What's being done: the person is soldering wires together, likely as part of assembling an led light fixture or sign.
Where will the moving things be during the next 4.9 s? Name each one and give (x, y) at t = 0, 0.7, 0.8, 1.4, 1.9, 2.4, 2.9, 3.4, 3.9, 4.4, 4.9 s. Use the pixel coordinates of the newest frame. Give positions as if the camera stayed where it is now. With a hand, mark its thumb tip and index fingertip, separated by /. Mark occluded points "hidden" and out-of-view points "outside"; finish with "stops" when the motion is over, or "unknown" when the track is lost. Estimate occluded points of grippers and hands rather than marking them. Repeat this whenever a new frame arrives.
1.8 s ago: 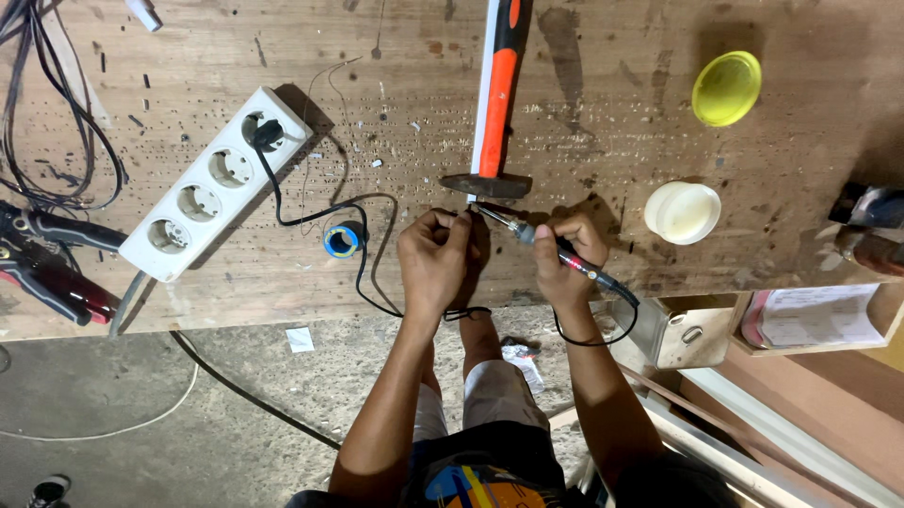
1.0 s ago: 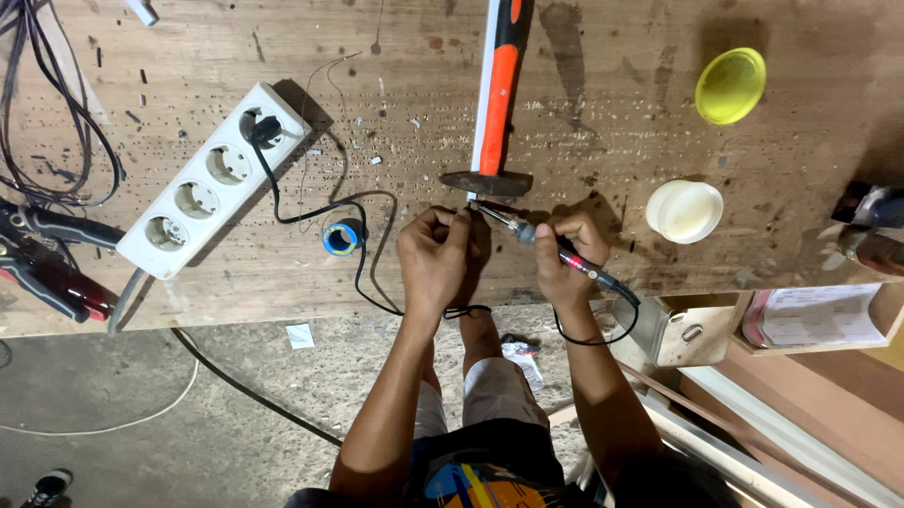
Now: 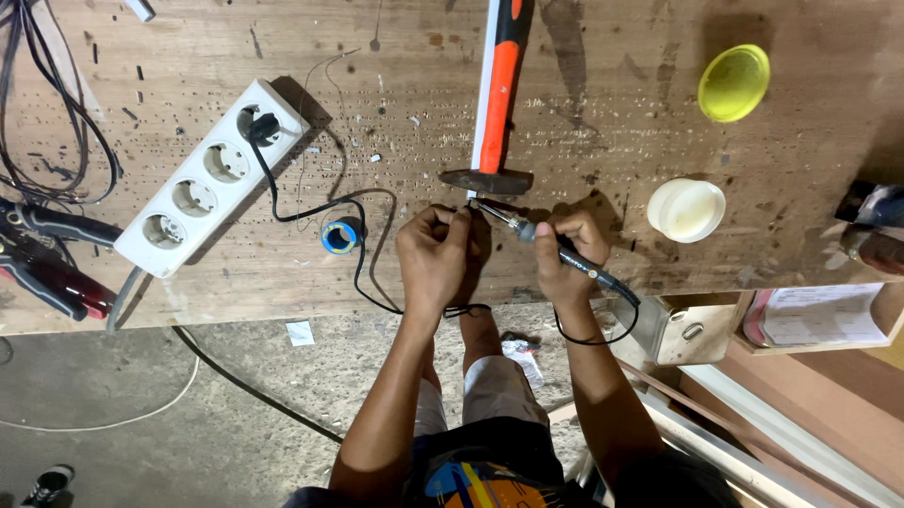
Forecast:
soldering iron: (552, 244) (552, 246) (553, 245) (554, 247) (552, 247) (562, 252) (564, 253) (570, 250) (600, 241) (589, 242) (584, 247)
left hand: (463, 212)/(471, 229) (465, 212)/(472, 228) (465, 213)/(471, 228) (464, 213)/(471, 228) (464, 214)/(473, 229) (466, 217)/(474, 234) (463, 218)/(470, 234) (469, 209)/(467, 222) (480, 253)/(469, 231) (473, 223)/(467, 223) (472, 220)/(465, 224)
right hand: (545, 223)/(555, 235) (544, 223)/(554, 236) (546, 223)/(554, 236) (546, 224)/(556, 239) (544, 225)/(553, 237) (555, 226)/(560, 241) (556, 227)/(558, 238) (556, 225)/(559, 235) (594, 213)/(597, 225) (583, 218)/(591, 231) (573, 222)/(578, 235)

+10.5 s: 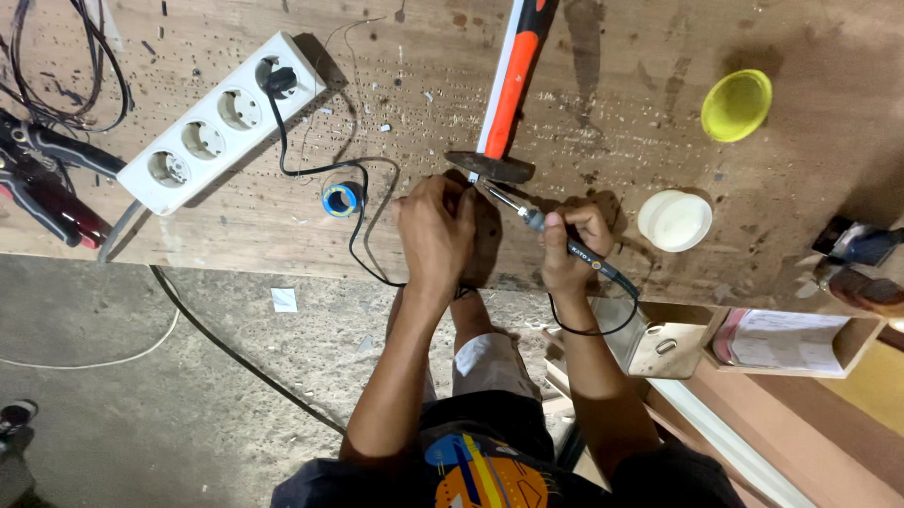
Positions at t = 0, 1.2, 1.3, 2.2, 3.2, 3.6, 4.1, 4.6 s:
soldering iron: (561, 237) (579, 252) (582, 253) (571, 249) (568, 251) (575, 250) (554, 252) (544, 247)
thin black wire: (465, 258) (437, 267) (437, 267) (457, 251) stops
blue spool of solder wire: (340, 199) (340, 199) (340, 199) (340, 199) (362, 195) (349, 205) (354, 214) (352, 217)
left hand: (472, 195)/(463, 197) (454, 284)/(436, 250) (457, 259)/(433, 242) (466, 256)/(452, 262) (351, 44)/(358, 53) (423, 215)/(430, 219) (451, 208)/(456, 218) (453, 209)/(454, 215)
right hand: (555, 214)/(563, 225) (588, 225)/(585, 238) (587, 226)/(586, 240) (574, 224)/(575, 236) (569, 226)/(569, 242) (577, 227)/(581, 233) (547, 232)/(553, 241) (543, 228)/(549, 238)

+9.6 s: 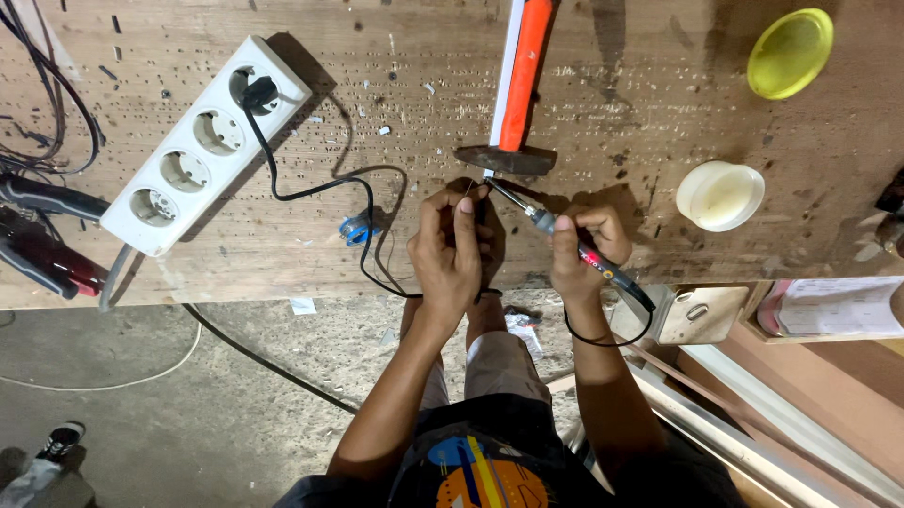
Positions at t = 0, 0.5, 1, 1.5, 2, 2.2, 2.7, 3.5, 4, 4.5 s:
left hand: (462, 205)/(464, 207) (461, 201)/(463, 204) (462, 202)/(465, 201) (462, 200)/(465, 201) (462, 202)/(463, 203) (463, 201)/(463, 202) (474, 203)/(476, 202) (483, 201)/(485, 206) stops
right hand: (564, 215)/(572, 227) (563, 217)/(572, 229) (583, 219)/(584, 232) (582, 219)/(584, 228) (584, 223)/(586, 234) (585, 221)/(587, 235) (584, 223)/(586, 237) (571, 224)/(576, 237) stops

